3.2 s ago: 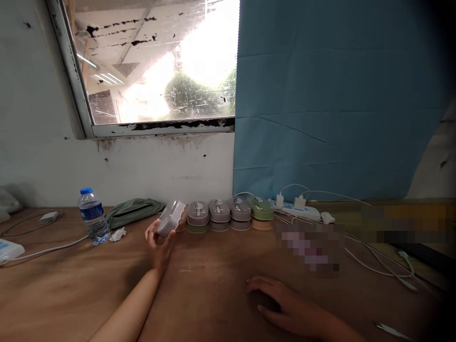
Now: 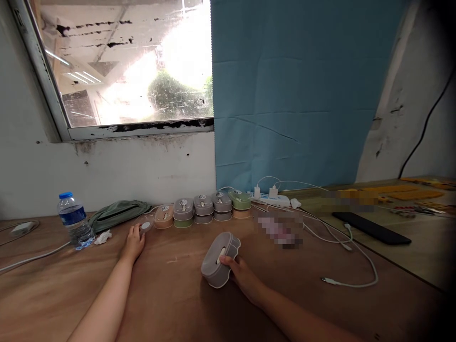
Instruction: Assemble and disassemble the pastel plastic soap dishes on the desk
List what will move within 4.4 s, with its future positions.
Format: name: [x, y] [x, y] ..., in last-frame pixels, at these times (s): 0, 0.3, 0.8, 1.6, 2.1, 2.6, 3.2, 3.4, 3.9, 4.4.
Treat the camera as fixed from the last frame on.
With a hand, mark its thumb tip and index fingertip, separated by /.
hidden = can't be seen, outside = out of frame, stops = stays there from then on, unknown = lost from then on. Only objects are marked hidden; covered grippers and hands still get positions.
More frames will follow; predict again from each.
gray slotted soap dish body: [219, 258] [219, 258] [215, 269] [162, 242] [130, 250] [126, 246] [122, 248] stops
cream soap dish base tray: [221, 256] [221, 255] [215, 266] [218, 259] [217, 260] [216, 260] [214, 261] [214, 262] [184, 255] [159, 251]
left hand: [144, 233]/[143, 225] [144, 232]/[144, 225] [220, 307]/[206, 257] [170, 254]/[152, 243] [136, 262]/[117, 249] [133, 256]/[115, 245] [158, 252]/[156, 232] [204, 299]/[214, 281] [186, 275]/[191, 281] [158, 245]/[157, 243]
right hand: [222, 255]/[219, 252] [221, 255]/[217, 254] [217, 277]/[212, 258] [222, 253]/[220, 252] [222, 256]/[219, 254] [221, 257]/[218, 254] [220, 260]/[215, 259] [217, 259]/[217, 264] [216, 257]/[214, 271] [217, 264]/[214, 274]

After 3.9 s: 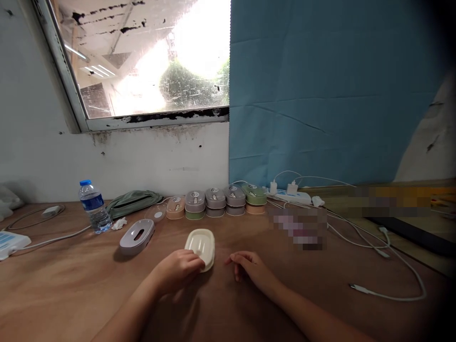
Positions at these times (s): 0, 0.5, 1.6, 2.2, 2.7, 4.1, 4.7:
cream soap dish base tray: [200, 249] [174, 242] [176, 243] [176, 243] [176, 243] [175, 211] [174, 211]
clear plastic soap dish lid: [176, 202] [176, 202] [179, 201] [187, 215] [208, 250] stops
pink slotted soap dish body: [176, 209] [176, 209] [178, 207] [186, 222] [208, 258] [207, 257] [210, 255]
left hand: [199, 267]/[203, 274] [171, 235]/[170, 233] [175, 210]/[180, 199] [181, 242]/[185, 226] [191, 275]/[196, 248] [176, 220]/[178, 209] [211, 264]/[199, 240]
right hand: [230, 252]/[228, 266] [231, 259]/[228, 269] [231, 259]/[228, 269] [243, 249]/[240, 258] [228, 273]/[223, 264] [230, 276]/[226, 272] [229, 271]/[226, 257]

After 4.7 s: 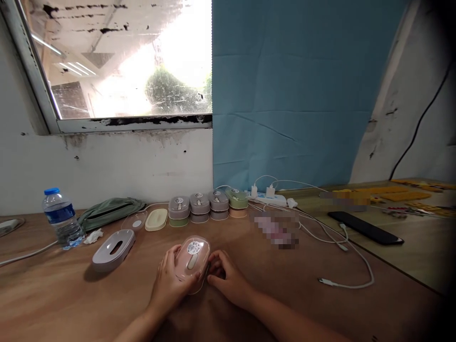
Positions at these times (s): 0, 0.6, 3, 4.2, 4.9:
clear plastic soap dish lid: [192, 256] [181, 250] [138, 218] stops
pink slotted soap dish body: [192, 263] [192, 265] [193, 262] [204, 258] [164, 220]
cream soap dish base tray: [192, 261] [192, 260] [194, 260] [208, 256] [209, 255]
left hand: [194, 273]/[182, 248] [185, 262]/[171, 242] [144, 202]/[137, 205] [207, 254]/[201, 239] [172, 225]/[162, 206]
right hand: [212, 279]/[209, 264] [214, 276]/[209, 260] [215, 272]/[213, 267] [216, 262]/[212, 268] [220, 253]/[219, 259]

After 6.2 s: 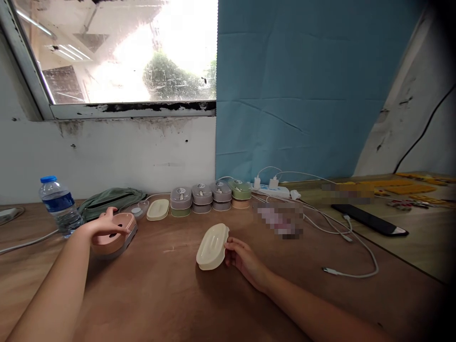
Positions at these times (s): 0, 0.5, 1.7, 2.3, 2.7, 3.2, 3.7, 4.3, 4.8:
cream soap dish base tray: [212, 247] [216, 243] [154, 200] [159, 203] stops
clear plastic soap dish lid: [181, 193] [181, 193] [181, 193] [181, 193] [181, 193] [184, 194] [176, 193] [217, 240] [201, 234]
gray slotted soap dish body: [181, 199] [181, 199] [181, 199] [181, 199] [181, 199] [186, 199] [179, 198] [224, 248] [223, 254]
left hand: [128, 228]/[116, 212] [182, 226]/[182, 220] [159, 211]/[163, 208] [158, 215]/[164, 211] [160, 216]/[162, 207] [191, 203]/[178, 189] [183, 202]/[161, 192] [206, 271]/[198, 231] [189, 243]/[196, 236]
right hand: [224, 244]/[227, 249] [223, 242]/[228, 243] [222, 249]/[224, 246] [222, 250]/[224, 247] [222, 251]/[224, 247] [222, 251]/[224, 247] [223, 251]/[225, 247] [232, 257]/[219, 245] [227, 260]/[220, 243]

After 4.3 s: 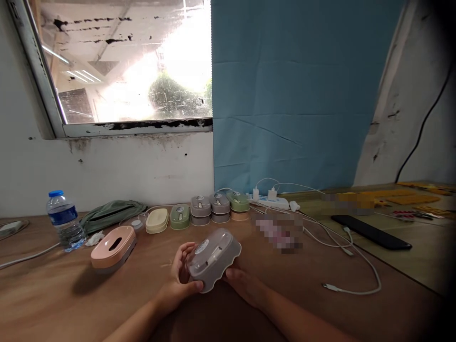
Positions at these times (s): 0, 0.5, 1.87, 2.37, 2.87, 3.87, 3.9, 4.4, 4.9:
clear plastic soap dish lid: [210, 253] [196, 247] [130, 215] [133, 220] [136, 220] stops
gray slotted soap dish body: [215, 260] [217, 267] [219, 267] [218, 268] [218, 268] [223, 266] [224, 265] [218, 266] [216, 265]
cream soap dish base tray: [214, 257] [217, 264] [218, 263] [218, 264] [218, 264] [220, 265] [220, 266] [221, 270] [222, 274]
left hand: [200, 285]/[194, 244] [185, 256]/[192, 249] [125, 207]/[124, 212] [125, 215]/[122, 218] [128, 218]/[123, 223] [226, 288]/[218, 232] [229, 297]/[220, 234] [215, 289]/[218, 239] [214, 288]/[220, 239]
right hand: [226, 271]/[214, 258] [221, 274]/[215, 256] [224, 272]/[219, 257] [224, 272]/[218, 256] [224, 271]/[218, 256] [224, 275]/[217, 253] [224, 276]/[217, 252] [222, 276]/[214, 250] [220, 276]/[213, 245]

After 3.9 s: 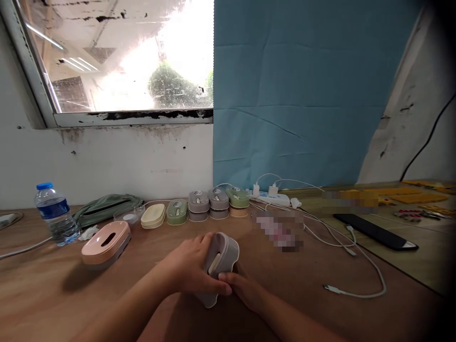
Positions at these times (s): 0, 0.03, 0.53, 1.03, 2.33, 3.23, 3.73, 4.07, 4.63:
gray slotted soap dish body: [219, 266] [220, 266] [213, 267] [211, 265] [102, 232] [111, 238] [109, 240] [99, 236] [99, 236]
cream soap dish base tray: [216, 264] [216, 265] [217, 269] [218, 274] [216, 270] [217, 268] [217, 269] [218, 267] [220, 243]
left hand: [222, 290]/[215, 229] [224, 300]/[218, 232] [210, 290]/[215, 237] [209, 290]/[217, 236] [117, 226]/[101, 226] [119, 235]/[105, 229] [131, 223]/[103, 214] [194, 262]/[188, 246] [209, 269]/[208, 260]
right hand: [220, 275]/[214, 251] [220, 276]/[213, 250] [217, 276]/[211, 248] [216, 277]/[210, 243] [223, 268]/[212, 248] [223, 267]/[213, 245] [223, 266]/[213, 246] [226, 265]/[213, 245] [237, 242]/[220, 244]

